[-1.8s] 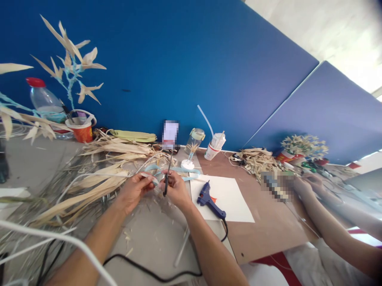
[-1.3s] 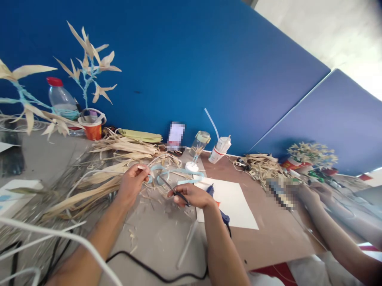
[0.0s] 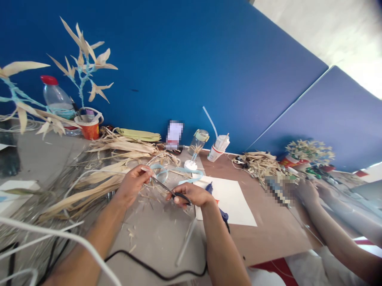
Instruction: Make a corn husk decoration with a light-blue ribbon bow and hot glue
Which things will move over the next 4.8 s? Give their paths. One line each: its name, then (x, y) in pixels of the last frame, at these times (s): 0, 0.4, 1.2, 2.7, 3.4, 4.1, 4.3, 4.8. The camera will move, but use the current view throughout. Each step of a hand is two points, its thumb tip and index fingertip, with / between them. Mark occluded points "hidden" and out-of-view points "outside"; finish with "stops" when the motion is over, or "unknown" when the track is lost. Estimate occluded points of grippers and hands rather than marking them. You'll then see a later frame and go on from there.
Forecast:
black-handled scissors: (169, 191) (169, 192) (178, 182) (179, 186) stops
thin corn husk strip: (148, 171) (148, 171) (144, 168) (165, 177) (154, 169) (163, 176) (165, 170) (166, 175)
left hand: (155, 172)/(151, 172) (152, 172)/(150, 174) (148, 168)/(146, 169) (162, 177)/(159, 173) (149, 168)/(148, 170) (157, 179)/(157, 181) (160, 174)/(156, 174) (163, 179)/(160, 179)
right hand: (174, 200)/(167, 203) (173, 202)/(167, 203) (173, 192)/(170, 186) (175, 176)/(175, 175) (183, 170)/(182, 176) (183, 172)/(180, 172) (182, 171)/(178, 169) (174, 173)/(172, 178)

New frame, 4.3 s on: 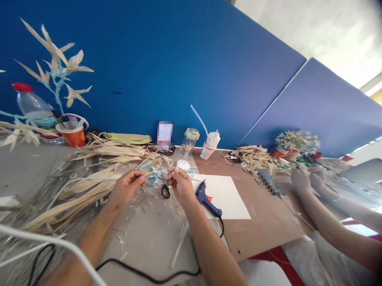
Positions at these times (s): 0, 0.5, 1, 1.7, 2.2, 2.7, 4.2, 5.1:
thin corn husk strip: (154, 172) (155, 178) (153, 176) (157, 179) (156, 182) (159, 184) (151, 185) (151, 176)
left hand: (148, 177)/(145, 178) (152, 182)/(150, 183) (144, 178)/(147, 174) (154, 187)/(155, 179) (153, 185)/(157, 186) (153, 188)/(158, 185) (146, 177)/(142, 176) (143, 176)/(139, 178)
right hand: (171, 172)/(168, 170) (163, 175)/(162, 181) (159, 181)/(162, 189) (159, 182)/(162, 189) (160, 181)/(157, 186) (160, 185)/(156, 189) (146, 190)/(146, 178) (168, 173)/(166, 171)

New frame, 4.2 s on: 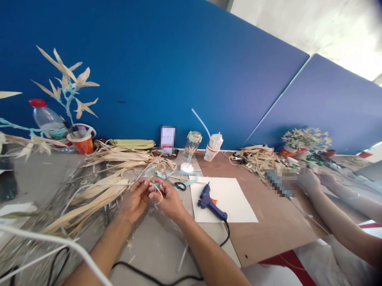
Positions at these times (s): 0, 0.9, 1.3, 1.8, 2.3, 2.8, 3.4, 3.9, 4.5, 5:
thin corn husk strip: (156, 189) (156, 180) (161, 185) (161, 185) (162, 185) (157, 180) (161, 183) (162, 185) stops
left hand: (151, 182)/(147, 180) (148, 180)/(144, 182) (161, 187)/(159, 190) (159, 187)/(158, 189) (161, 189)/(158, 192) (153, 183)/(152, 189) (160, 187)/(158, 192) (162, 190)/(160, 194) (165, 191)/(162, 196) (166, 193)/(164, 197)
right hand: (151, 194)/(151, 182) (171, 177)/(170, 175) (160, 184)/(159, 186) (161, 187)/(161, 190) (166, 182)/(168, 186) (168, 176)/(165, 183) (164, 181)/(163, 184) (166, 181)/(169, 187) (166, 180)/(173, 187) (164, 181)/(172, 189)

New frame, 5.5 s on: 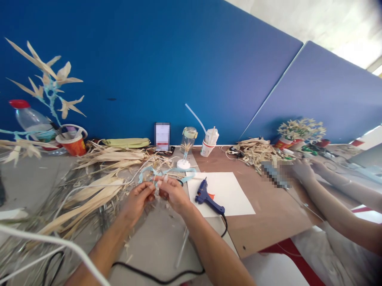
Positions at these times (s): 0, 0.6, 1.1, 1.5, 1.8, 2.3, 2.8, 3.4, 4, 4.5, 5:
thin corn husk strip: (156, 185) (159, 185) (154, 184) (151, 188) (152, 189) (152, 187) (154, 187) (154, 189) (158, 186) (150, 181) (146, 182)
right hand: (157, 181)/(154, 182) (159, 179)/(166, 186) (156, 181)/(164, 189) (149, 192)/(157, 196) (147, 195)/(158, 200) (147, 194)/(156, 197) (146, 196)/(157, 198) (150, 195)/(157, 201) (155, 184)/(160, 188) (167, 181)/(164, 178) (156, 194)/(153, 200)

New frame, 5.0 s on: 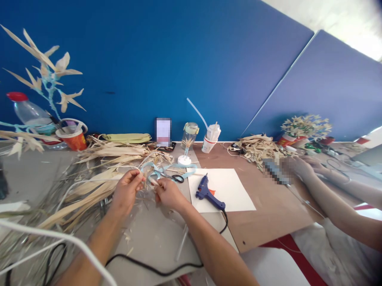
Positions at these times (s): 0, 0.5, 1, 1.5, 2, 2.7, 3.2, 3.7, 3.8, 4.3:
black-handled scissors: (171, 176) (171, 176) (166, 180) (166, 178) (166, 173) (152, 187) (162, 183) (162, 187) stops
thin corn husk strip: (147, 177) (145, 175) (148, 179) (148, 179) (147, 177) (146, 176) (145, 178) (144, 178) (144, 178) (139, 175)
left hand: (145, 174)/(141, 174) (145, 174)/(141, 174) (151, 177)/(149, 179) (152, 178)/(150, 179) (150, 177)/(147, 179) (150, 178)/(147, 179) (148, 176)/(145, 178) (146, 175)/(142, 176) (147, 176)/(143, 176) (142, 173)/(138, 175)
right hand: (156, 189)/(153, 195) (162, 180)/(160, 181) (169, 184)/(172, 179) (174, 181)/(173, 179) (173, 174)/(169, 168) (152, 194)/(150, 180) (162, 188)/(155, 182) (166, 196)/(158, 188) stops

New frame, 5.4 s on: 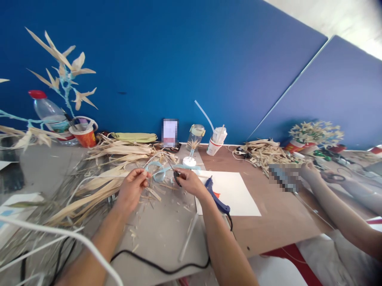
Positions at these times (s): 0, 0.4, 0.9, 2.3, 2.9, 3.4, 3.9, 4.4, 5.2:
thin corn husk strip: (148, 174) (146, 173) (149, 175) (161, 179) (160, 178) (160, 179) (161, 180) (161, 181) (157, 177)
left hand: (150, 172)/(146, 173) (149, 172)/(144, 172) (153, 174)/(149, 176) (161, 179)/(158, 180) (159, 178)/(156, 179) (160, 179)/(157, 179) (163, 181)/(161, 181) (161, 181)/(158, 181) (155, 177)/(151, 177)
right hand: (176, 179)/(169, 174) (177, 181)/(176, 171) (174, 180)/(174, 172) (164, 179)/(162, 182) (164, 181)/(159, 175) (162, 179)/(160, 182) (164, 177)/(166, 188) (164, 181)/(162, 185) (170, 175)/(172, 182)

